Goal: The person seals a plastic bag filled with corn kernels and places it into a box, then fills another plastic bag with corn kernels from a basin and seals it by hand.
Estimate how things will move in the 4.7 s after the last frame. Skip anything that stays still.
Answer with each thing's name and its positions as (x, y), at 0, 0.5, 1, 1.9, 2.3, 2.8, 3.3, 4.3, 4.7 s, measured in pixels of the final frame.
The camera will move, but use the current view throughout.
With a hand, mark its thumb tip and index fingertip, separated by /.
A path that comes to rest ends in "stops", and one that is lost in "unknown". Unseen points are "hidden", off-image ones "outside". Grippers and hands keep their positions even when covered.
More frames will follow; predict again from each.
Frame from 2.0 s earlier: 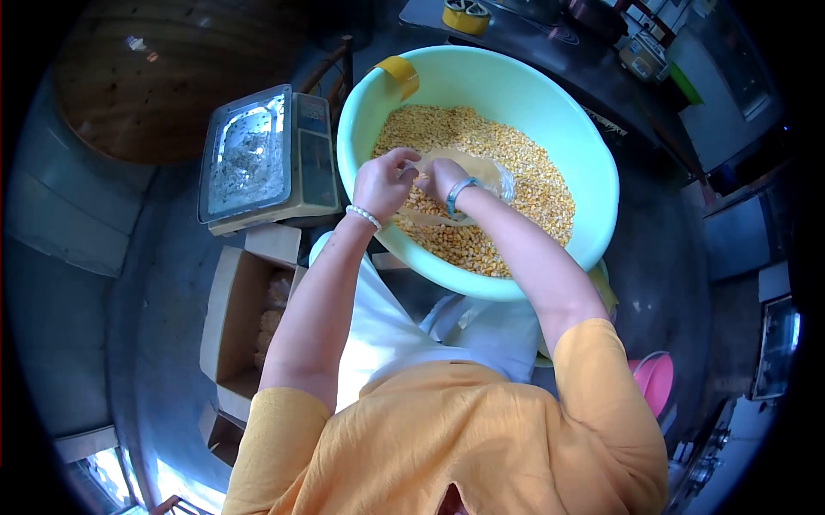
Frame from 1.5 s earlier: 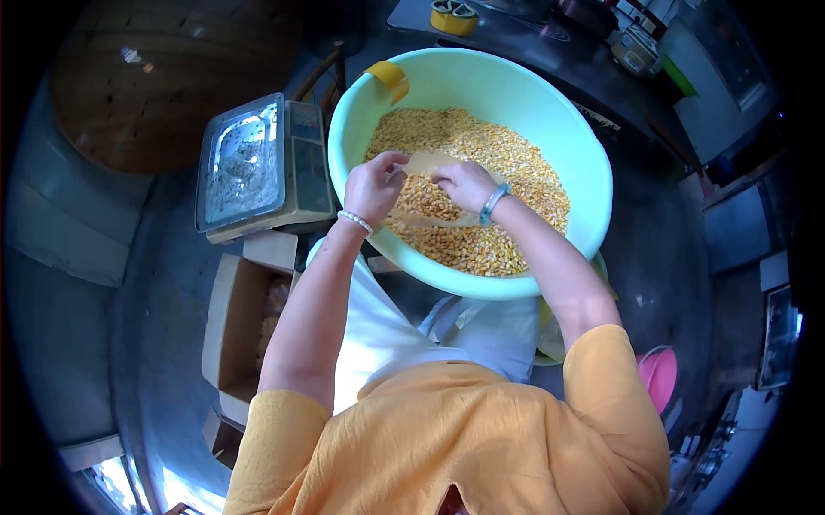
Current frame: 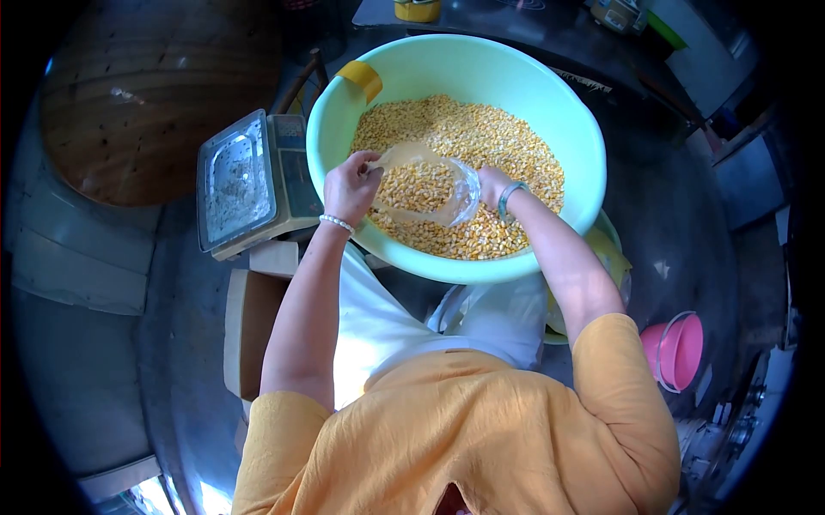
clear plastic bag of corn kernels: (424, 185) (424, 187) (415, 190) (421, 185) (420, 178) (431, 194) (435, 208) (436, 217) (440, 217)
left hand: (378, 172)/(374, 159) (378, 171)/(375, 160) (376, 171)/(371, 159) (374, 166)/(370, 154) (371, 134)/(368, 118) (379, 141)/(375, 125) (425, 155)/(424, 133) (444, 161)/(449, 159) (467, 160)/(473, 136)
right hand: (477, 194)/(477, 194) (473, 175)/(480, 181) (411, 170)/(421, 170) (480, 157)/(477, 169) (480, 134)/(474, 138) (497, 146)/(483, 138) (461, 157)/(460, 164) (442, 165)/(442, 176) (439, 172)/(438, 189)

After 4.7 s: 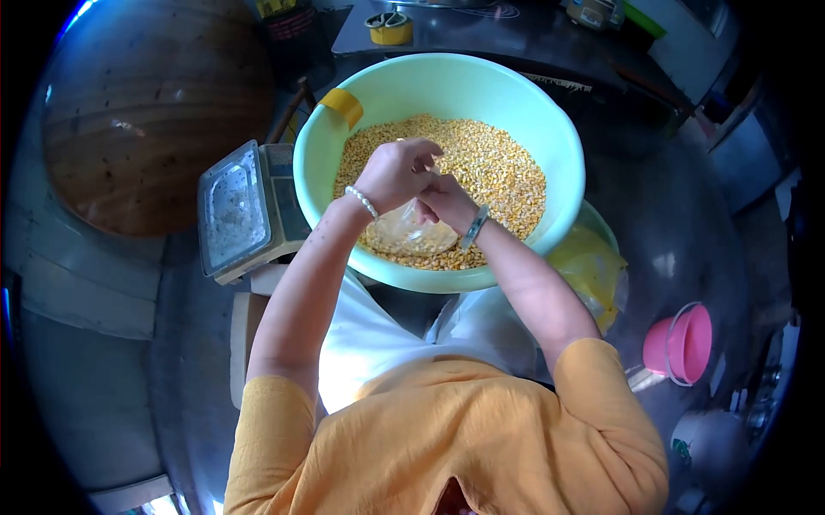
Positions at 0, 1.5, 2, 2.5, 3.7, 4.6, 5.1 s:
left hand: (431, 175)/(436, 152) (410, 211)/(420, 202) (386, 191)/(383, 186) (377, 193)/(375, 190) (427, 215)/(426, 215) (424, 205)/(422, 198) (384, 185)/(382, 176)
right hand: (410, 189)/(411, 204) (412, 203)/(404, 200) (415, 187)/(413, 183) (425, 193)/(428, 201) (414, 187)/(414, 190) (447, 161)/(440, 154) (432, 184)/(430, 185)

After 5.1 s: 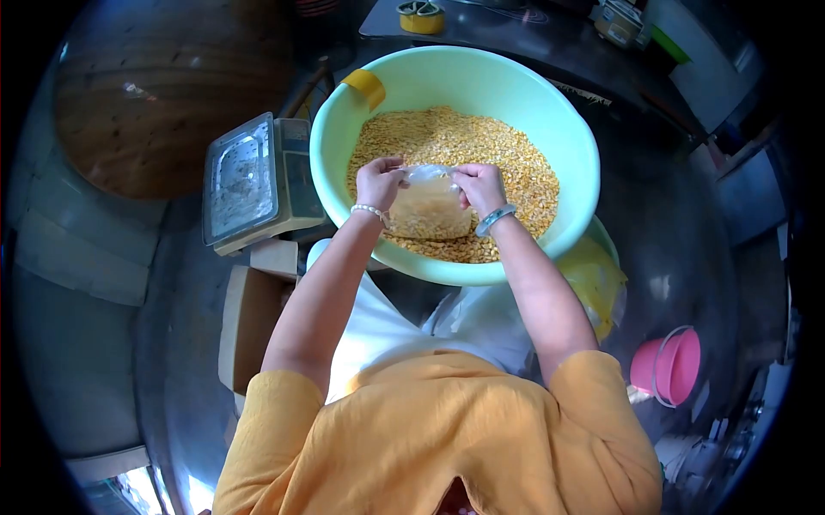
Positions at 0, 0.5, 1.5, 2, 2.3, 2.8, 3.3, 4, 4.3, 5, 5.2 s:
clear plastic bag of corn kernels: (428, 206) (431, 208) (427, 209) (431, 210) (423, 189) (275, 107) (212, 163) (231, 159) (236, 158) (238, 168) (237, 170)
left hand: (404, 170)/(402, 160) (422, 152)/(421, 149) (431, 150)/(428, 137) (450, 146)/(449, 130) (435, 111)/(435, 102) (214, 24)/(221, 17) (185, 105)/(182, 101) (193, 117)/(191, 111) (196, 115)/(187, 115) (225, 173)/(209, 170) (225, 199)/(217, 194)
right hand: (452, 175)/(449, 175) (462, 154)/(460, 157) (462, 160)/(461, 161) (466, 157)/(464, 147) (474, 156)/(471, 150) (474, 159)/(468, 155) (451, 167)/(446, 166) (446, 177)/(440, 174) (443, 182)/(437, 180) (439, 185)/(433, 184) (438, 190)/(432, 189)

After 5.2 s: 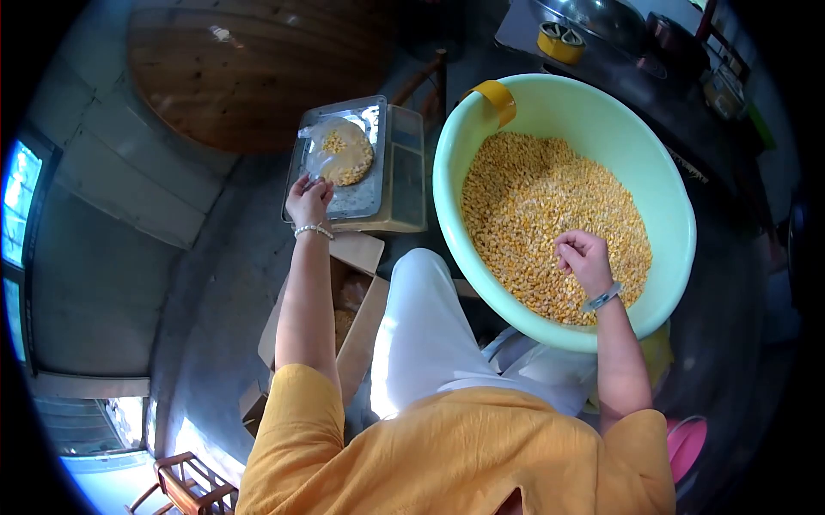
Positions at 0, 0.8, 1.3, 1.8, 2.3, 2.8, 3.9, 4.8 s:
left hand: (322, 183)/(313, 173) (494, 256)/(494, 238) (523, 274)/(518, 263) (527, 276)/(518, 269) (525, 278)/(519, 267) (358, 159)/(358, 158) (330, 146)/(332, 144) (361, 136)/(353, 134)
right hand: (561, 246)/(556, 244) (541, 282)/(541, 279) (546, 282)/(544, 280) (547, 285)/(543, 283) (546, 285)/(544, 282) (538, 277)/(537, 278) stops

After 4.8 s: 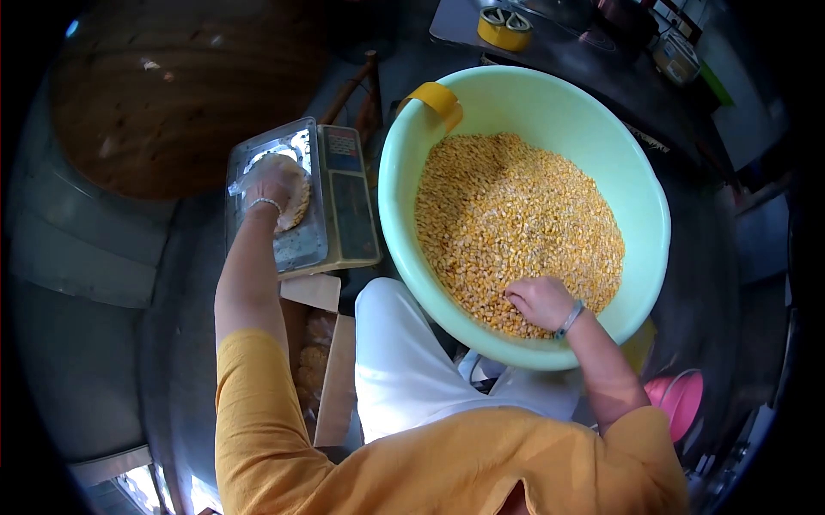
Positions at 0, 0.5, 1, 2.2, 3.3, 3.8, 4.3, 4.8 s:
left hand: (293, 172)/(284, 169) (258, 168)/(261, 172) (323, 215)/(325, 233) (519, 305)/(502, 306) (461, 350)/(486, 336) (460, 350)/(485, 335) (436, 346)/(456, 330) (264, 256)/(251, 256)

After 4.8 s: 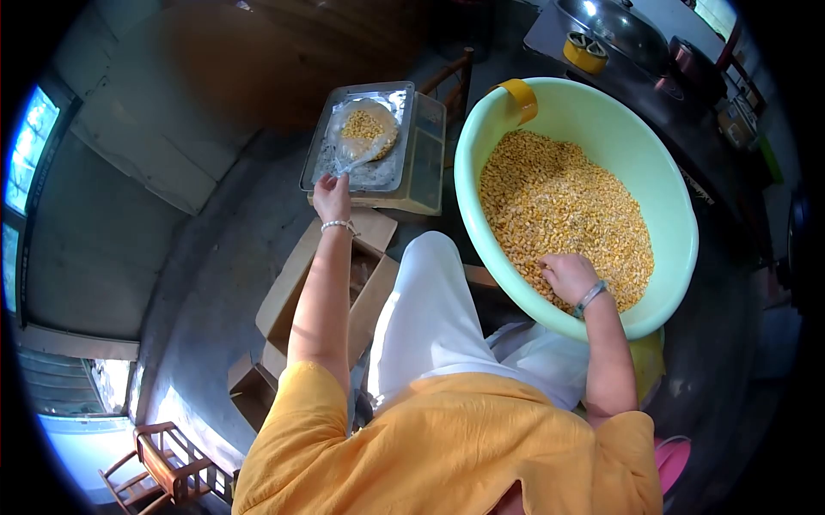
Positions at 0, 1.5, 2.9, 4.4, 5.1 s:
clear plastic bag of corn kernels: (365, 133) (370, 129) (569, 165) (569, 234) (562, 254)
left hand: (342, 174)/(328, 174) (342, 87)/(342, 95) (579, 89)/(587, 99) (575, 176)/(574, 174) (595, 223)/(593, 211)
right hand: (546, 270)/(545, 267) (549, 270)/(546, 268) (628, 223)/(639, 212) (620, 216)/(601, 215) (586, 222)/(576, 229)

